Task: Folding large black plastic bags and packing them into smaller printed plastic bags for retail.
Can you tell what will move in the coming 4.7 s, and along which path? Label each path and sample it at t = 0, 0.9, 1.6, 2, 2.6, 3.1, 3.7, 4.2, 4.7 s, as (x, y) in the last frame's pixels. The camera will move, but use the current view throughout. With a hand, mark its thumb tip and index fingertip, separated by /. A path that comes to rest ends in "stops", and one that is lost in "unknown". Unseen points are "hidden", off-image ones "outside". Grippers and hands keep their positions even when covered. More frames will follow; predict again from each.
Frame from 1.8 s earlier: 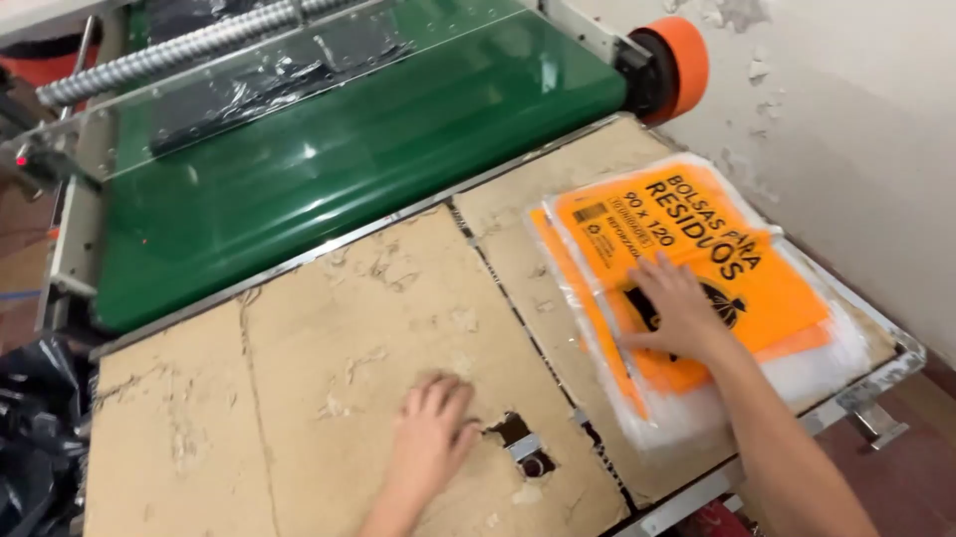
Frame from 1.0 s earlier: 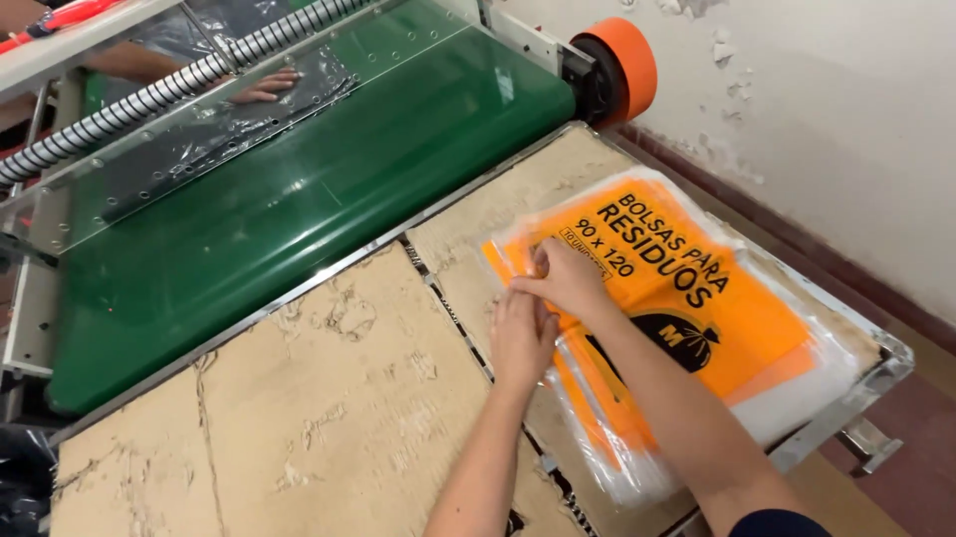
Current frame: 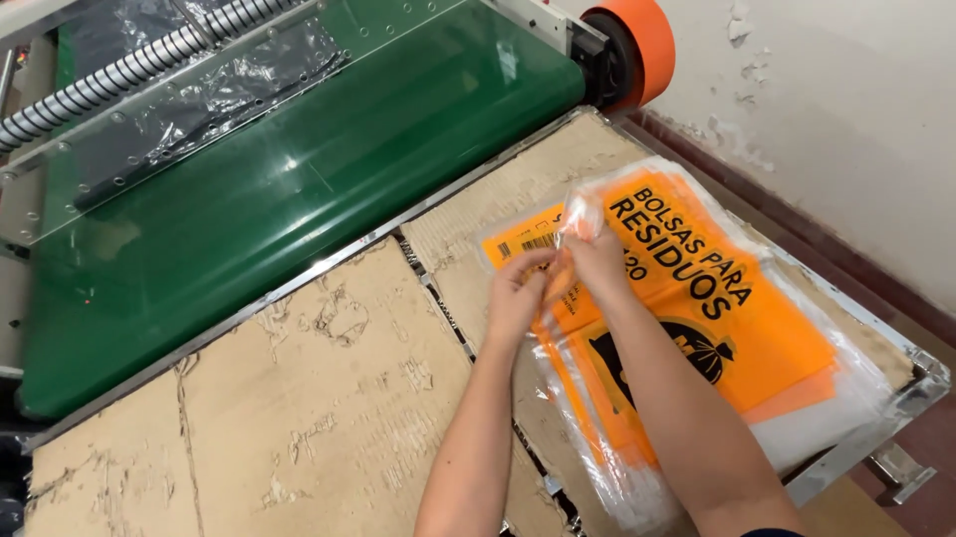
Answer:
stack of orange printed plastic bags: (675, 328) (657, 322) stops
left hand: (541, 278)/(559, 250) (550, 243)/(543, 242) (526, 240)/(536, 244) (564, 248)/(520, 208) (538, 243)/(537, 238) (504, 244)/(514, 250) (533, 242)/(538, 245) (499, 242)/(518, 246) (523, 249)/(521, 246)
right hand: (565, 240)/(573, 231) (551, 232)/(556, 234) (546, 244)/(551, 238) (557, 245)/(559, 241) (546, 240)/(552, 227) (566, 236)/(570, 216) (560, 243)/(568, 231) (557, 227)/(570, 224) (560, 250)/(558, 236)

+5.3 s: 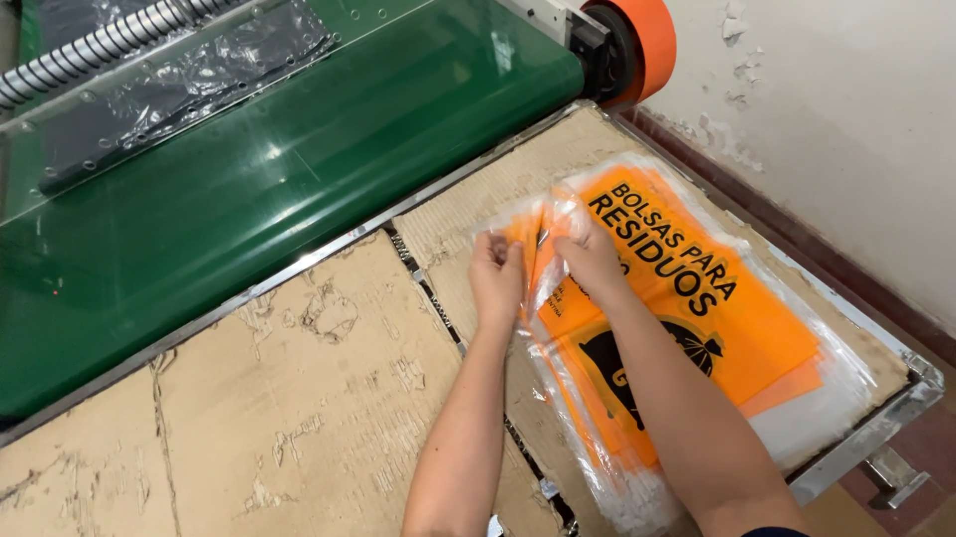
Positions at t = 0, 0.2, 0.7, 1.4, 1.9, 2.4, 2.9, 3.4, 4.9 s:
left hand: (515, 245)/(510, 243) (503, 251)/(486, 231) (554, 252)/(534, 242) (523, 245)/(525, 236) (565, 254)/(542, 240) (513, 241)/(528, 245) (512, 242)/(522, 242) (507, 235)/(500, 233) (531, 243)/(530, 244)
right hand: (561, 249)/(562, 233) (568, 246)/(568, 229) (548, 238)/(557, 219) (541, 242)/(553, 223) (556, 236)/(560, 244) (551, 246)/(559, 243) (559, 256)/(561, 251) (563, 253)/(578, 261) (542, 242)/(554, 220)

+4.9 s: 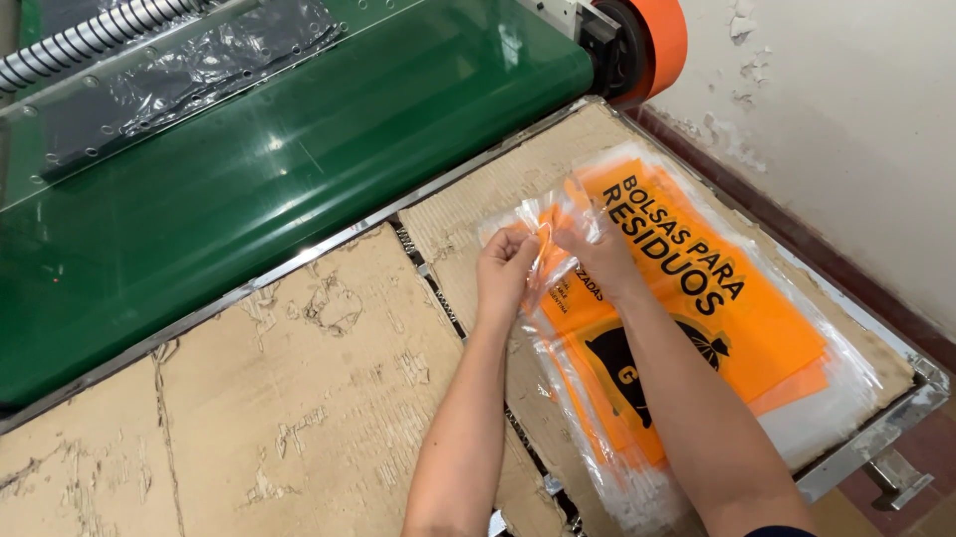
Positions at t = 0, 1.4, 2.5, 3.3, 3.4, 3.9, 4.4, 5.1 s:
left hand: (536, 238)/(535, 239) (566, 253)/(545, 232) (537, 246)/(536, 244) (542, 251)/(532, 237) (529, 243)/(530, 248) (539, 242)/(531, 230) (541, 234)/(537, 234) (547, 242)/(538, 239)
right hand: (547, 237)/(559, 215) (559, 242)/(560, 226) (552, 228)/(554, 221) (551, 243)/(559, 235) stops

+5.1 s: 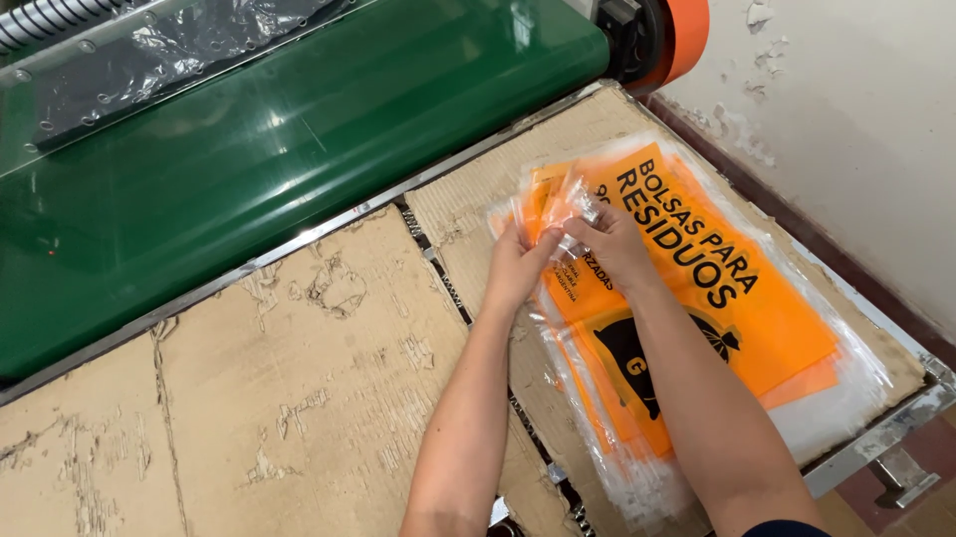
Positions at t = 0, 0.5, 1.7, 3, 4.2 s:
stack of orange printed plastic bags: (681, 307) (681, 306) (678, 311) (648, 297) (485, 236)
left hand: (558, 229)/(548, 225) (580, 232)/(555, 213) (540, 236)/(546, 244) (325, 371)/(318, 355) (233, 469)/(242, 458)
right hand: (558, 221)/(568, 224) (561, 219)/(569, 223) (549, 231)/(571, 211) (531, 238)/(527, 227) (452, 300)/(449, 262)

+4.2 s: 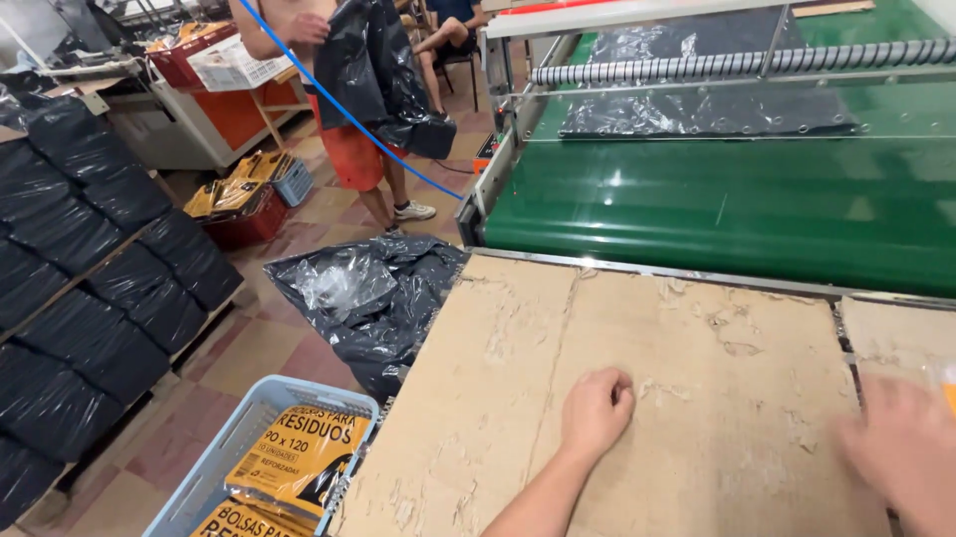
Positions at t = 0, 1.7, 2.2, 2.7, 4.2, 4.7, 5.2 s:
left hand: (622, 394)/(628, 393) (729, 480)/(746, 469) unknown
right hand: (848, 419)/(865, 386) (708, 476)/(697, 431) unknown

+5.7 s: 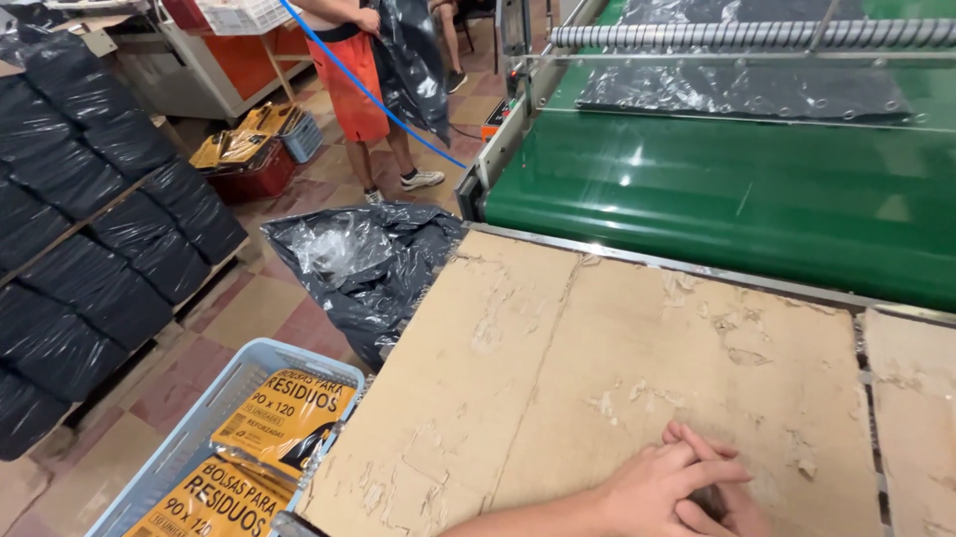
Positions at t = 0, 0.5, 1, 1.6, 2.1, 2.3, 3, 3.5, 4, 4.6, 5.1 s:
left hand: (716, 529)/(747, 471) outside/(749, 478) outside/(746, 471) (726, 520)/(749, 471) (726, 522)/(748, 471) (725, 521)/(748, 470) (729, 522)/(749, 471) stops
right hand: (690, 498)/(686, 434) (676, 498)/(679, 433) (672, 488)/(680, 426) (684, 486)/(686, 428) stops

